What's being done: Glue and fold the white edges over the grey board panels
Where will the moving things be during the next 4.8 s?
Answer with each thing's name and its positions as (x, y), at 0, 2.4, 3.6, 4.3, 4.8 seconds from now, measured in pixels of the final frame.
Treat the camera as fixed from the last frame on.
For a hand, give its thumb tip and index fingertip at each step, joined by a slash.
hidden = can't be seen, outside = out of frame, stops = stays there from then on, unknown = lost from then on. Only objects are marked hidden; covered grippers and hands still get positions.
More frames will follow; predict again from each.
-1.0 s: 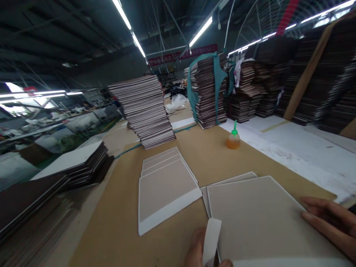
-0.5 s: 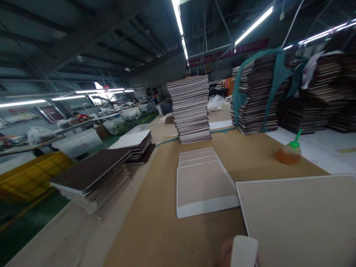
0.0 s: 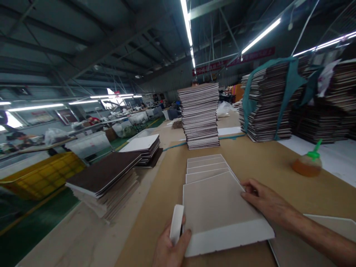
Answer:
white flat strip: (177, 224) hidden hidden (166, 251) (202, 211)
grey board panel with white edges: (220, 210) (211, 183) stops
grey board panel with white edges: (309, 250) hidden (222, 227) (218, 221) (218, 221)

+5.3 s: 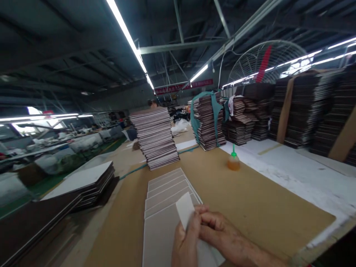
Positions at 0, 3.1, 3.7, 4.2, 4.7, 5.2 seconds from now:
white flat strip: (187, 215) (182, 241) (183, 242) stops
glue bottle with green nozzle: (234, 162) (202, 175) (184, 185) (184, 187) (178, 193) (172, 200)
left hand: (196, 211)/(201, 210) (180, 243)/(182, 237) (180, 242)/(183, 236) (180, 242)/(182, 237) (180, 241)/(181, 238) (181, 242)/(181, 239)
right hand: (194, 229)/(198, 241) (202, 168)/(201, 172) (182, 185)/(186, 178) (182, 188)/(189, 185) unknown

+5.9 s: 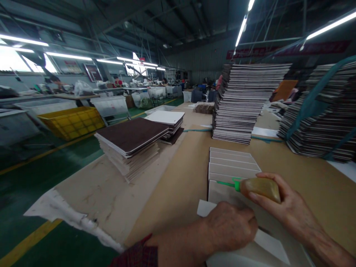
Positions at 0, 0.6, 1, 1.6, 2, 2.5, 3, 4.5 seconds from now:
glue bottle with green nozzle: (257, 189) (247, 193) (244, 192) (283, 198) (323, 208) (289, 200) (252, 189) (270, 190)
right hand: (251, 192)/(257, 180) (241, 197)/(242, 183) (242, 196)/(239, 186) (273, 202)/(273, 191) (312, 210)/(311, 198) (278, 205)/(280, 193) (246, 193)/(245, 182) (260, 194)/(262, 183)

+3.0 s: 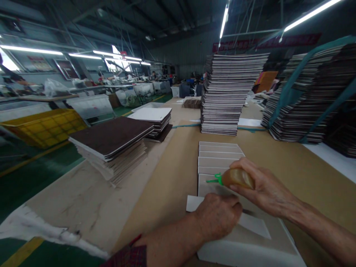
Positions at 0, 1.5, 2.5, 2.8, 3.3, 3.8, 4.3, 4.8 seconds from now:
glue bottle with green nozzle: (236, 179) (253, 178) (313, 187) (291, 189) (258, 164) (232, 164) (246, 163) (276, 167)
right hand: (231, 183)/(230, 173) (244, 182)/(246, 172) (305, 187)/(307, 178) (286, 190)/(286, 179) (253, 165)/(257, 159) (228, 168)/(231, 159) (241, 168)/(243, 159) (269, 169)/(272, 161)

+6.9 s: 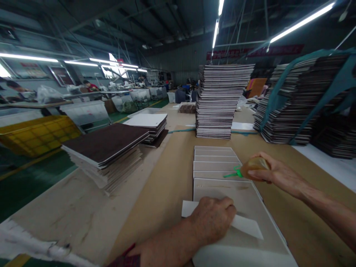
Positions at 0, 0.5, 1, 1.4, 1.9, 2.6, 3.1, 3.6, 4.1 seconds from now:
glue bottle with green nozzle: (254, 168) (242, 160) (220, 158) (241, 157) (266, 158) (265, 160) (236, 158) (234, 158) (229, 157)
right hand: (248, 170)/(251, 163) (237, 161)/(241, 157) (216, 160)/(220, 155) (237, 160)/(239, 153) (261, 159)/(264, 153) (258, 160)/(261, 155) (232, 160)/(234, 153) (230, 160)/(232, 154) (225, 161)/(227, 154)

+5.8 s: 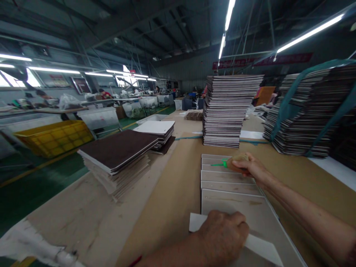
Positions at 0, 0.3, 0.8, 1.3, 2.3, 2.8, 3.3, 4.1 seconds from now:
glue bottle with green nozzle: hidden (229, 162) (250, 162) (225, 160) (273, 165) (269, 163) (249, 163) (239, 157)

